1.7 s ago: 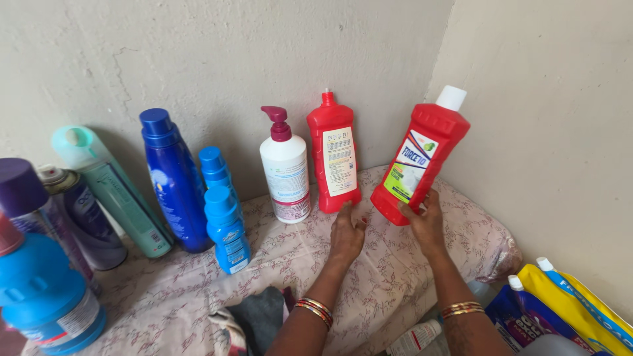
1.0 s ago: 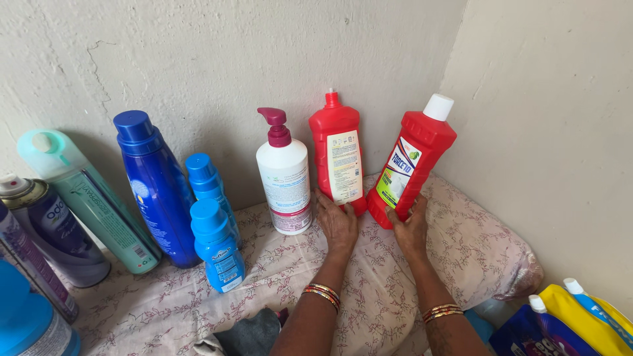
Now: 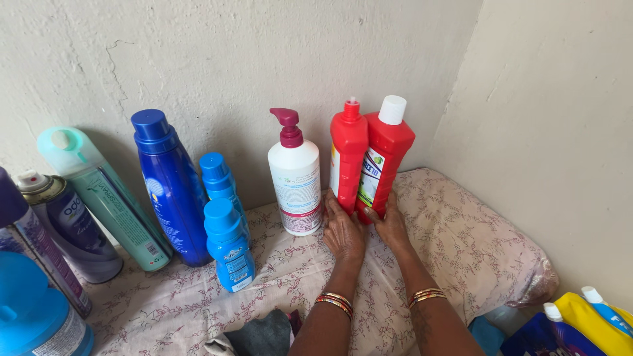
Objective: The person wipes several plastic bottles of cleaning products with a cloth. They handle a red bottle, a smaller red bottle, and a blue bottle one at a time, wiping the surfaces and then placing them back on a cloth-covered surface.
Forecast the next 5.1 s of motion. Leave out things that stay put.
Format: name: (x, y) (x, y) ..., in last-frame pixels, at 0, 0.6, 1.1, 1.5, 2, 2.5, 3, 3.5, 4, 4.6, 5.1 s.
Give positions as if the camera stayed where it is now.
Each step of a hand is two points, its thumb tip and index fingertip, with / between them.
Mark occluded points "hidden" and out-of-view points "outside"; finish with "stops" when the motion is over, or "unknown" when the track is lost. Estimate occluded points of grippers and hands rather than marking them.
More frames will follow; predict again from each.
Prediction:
left hand: (356, 215)/(326, 190) (351, 210)/(323, 189) (352, 206)/(322, 191) (355, 206)/(320, 191) (361, 232)/(335, 215) (418, 292)/(414, 276) outside outside outside outside outside
right hand: (365, 208)/(385, 184) (362, 208)/(379, 188) (360, 206)/(382, 182) (360, 209)/(386, 180) (369, 234)/(392, 207) (419, 291)/(415, 269) outside outside outside outside outside

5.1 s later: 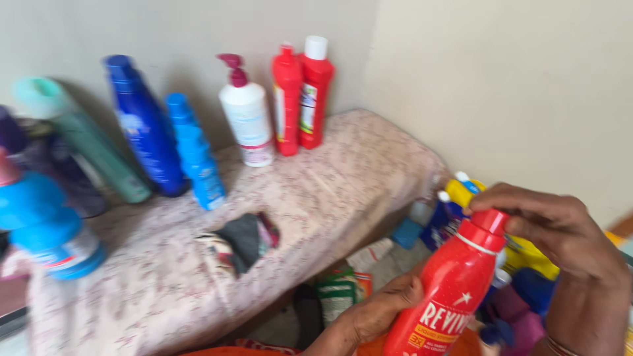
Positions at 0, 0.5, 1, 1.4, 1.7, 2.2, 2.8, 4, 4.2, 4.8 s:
red Revive bottle: (447, 295) (249, 225) (252, 208) (262, 221) (284, 218) (311, 252) (292, 221) (273, 244) (269, 243) (278, 241)
grey and pink wiping cloth: (239, 242) (239, 242) (277, 213) (326, 175) (317, 172) (332, 194) (317, 177) (313, 208) (287, 203) (302, 202)
left hand: (417, 282)/(451, 269) (199, 219)/(257, 194) (208, 194)/(270, 186) (300, 235)/(260, 190) (316, 251)/(279, 203) (331, 297)/(341, 246) (322, 257)/(282, 206) (293, 254)/(278, 211) (273, 239)/(263, 209) (288, 237)/(271, 207)
right hand: (501, 223)/(479, 207) (300, 225)/(297, 220) (294, 234)/(294, 232) (353, 185)/(350, 158) (322, 203)/(340, 163) (358, 223)/(344, 190) (303, 208)/(306, 184) (325, 200)/(310, 185) (295, 221)/(298, 189) (310, 217)/(313, 187)

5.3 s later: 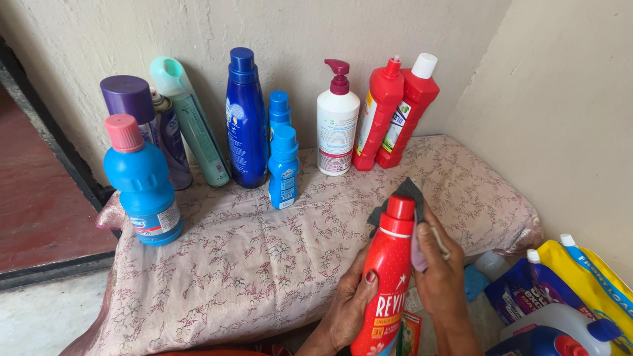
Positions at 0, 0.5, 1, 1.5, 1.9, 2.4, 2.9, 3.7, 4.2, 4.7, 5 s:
red Revive bottle: (386, 284) (401, 308) (400, 264) (373, 273) (350, 257) (348, 258) (332, 249) (332, 250) (358, 263) (315, 241) (335, 249)
grey and pink wiping cloth: (409, 213) (407, 232) (427, 218) (393, 228) (363, 233) (369, 235) (347, 249) (352, 250) (381, 235) (334, 251) (343, 239)
left hand: (374, 273)/(381, 242) (362, 277)/(422, 295) (409, 290)/(384, 238) (354, 261)/(369, 233) (323, 239)/(342, 221) (323, 243)/(341, 222) (304, 235)/(328, 217) (303, 237)/(326, 218) (336, 246)/(352, 222) (281, 232)/(310, 218) (315, 237)/(324, 212)
right hand: (427, 227)/(416, 202) (457, 237)/(415, 228) (427, 228)/(436, 198) (391, 239)/(398, 206) (359, 254)/(359, 234) (369, 243)/(374, 216) (344, 263)/(347, 238) (349, 258)/(351, 236) (377, 244)/(381, 224) (333, 270)/(330, 251) (346, 262)/(339, 241)

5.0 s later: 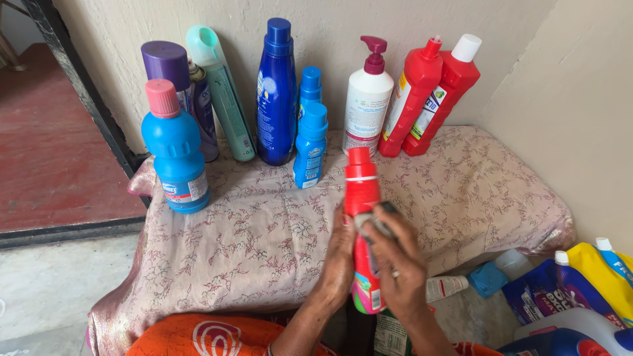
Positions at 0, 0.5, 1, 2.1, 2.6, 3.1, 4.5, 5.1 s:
red Revive bottle: (364, 232) (347, 220) (319, 211) (327, 215) (316, 209) (347, 218) (347, 210) (384, 240)
grey and pink wiping cloth: (374, 222) (375, 234) (368, 253) (377, 267) (358, 258) (383, 254) (364, 259) (407, 247)
left hand: (345, 218)/(354, 194) (334, 212)/(330, 185) (303, 218)/(289, 192) (295, 223)/(330, 198) (294, 223)/(318, 199) (323, 230)/(347, 200) (332, 225)/(353, 216) (364, 243)/(383, 219)
right hand: (375, 246)/(370, 224) (381, 243)/(379, 216) (375, 265)/(374, 240) (389, 251)/(377, 231) (347, 281)/(346, 256) (390, 252)/(387, 229) (352, 280)/(358, 254) (411, 246)/(417, 217)

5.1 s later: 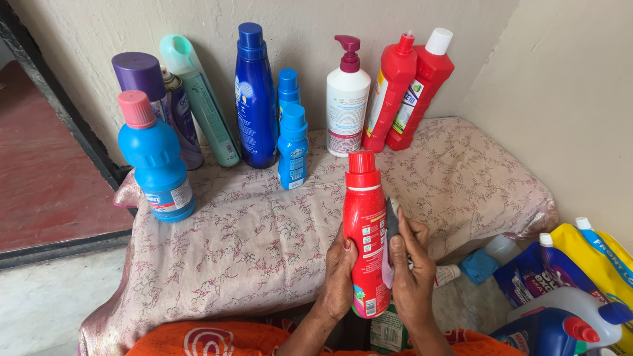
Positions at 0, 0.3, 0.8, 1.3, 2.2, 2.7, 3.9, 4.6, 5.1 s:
red Revive bottle: (367, 235) (358, 229) (369, 235) (366, 235) (389, 257) (383, 249) (379, 237) (368, 249) (351, 240)
grey and pink wiping cloth: (391, 240) (377, 237) (383, 230) (382, 232) (414, 230) (408, 227) (403, 245) (394, 227) (376, 235)
left hand: (346, 239)/(366, 215) (333, 229)/(360, 211) (353, 242)/(357, 206) (352, 239)/(357, 206) (398, 261)/(392, 228) (381, 251)/(372, 217) (383, 243)/(359, 221) (356, 230)/(366, 232) (337, 224)/(350, 223)
right hand: (395, 239)/(399, 210) (372, 256)/(377, 224) (377, 251)/(384, 223) (375, 249)/(385, 219) (421, 234)/(425, 203) (401, 246)/(416, 217) (406, 247)/(405, 218) (389, 255)/(403, 221) (369, 260)/(381, 228)

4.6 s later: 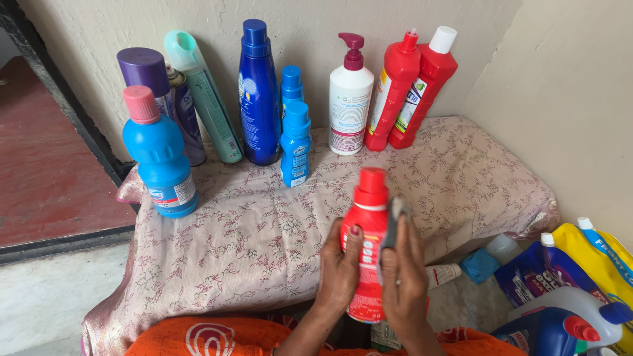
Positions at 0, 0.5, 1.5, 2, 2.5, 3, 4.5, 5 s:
red Revive bottle: (368, 247) (351, 238) (342, 232) (359, 243) (315, 218) (342, 231) (342, 205) (338, 216)
grey and pink wiping cloth: (394, 225) (376, 233) (371, 236) (393, 263) (349, 245) (385, 271) (379, 262) (371, 254)
left hand: (356, 228)/(366, 231) (337, 222)/(350, 221) (327, 218)/(338, 218) (341, 220)/(356, 222) (294, 211)/(311, 212) (308, 216)/(334, 211) (374, 234)/(321, 200) (332, 227)/(338, 198)
right hand: (389, 253)/(403, 220) (369, 259)/(381, 227) (367, 260)/(383, 225) (395, 250)/(385, 227) (337, 270)/(349, 235) (388, 257)/(369, 248) (360, 282)/(385, 252) (385, 267)/(379, 234)

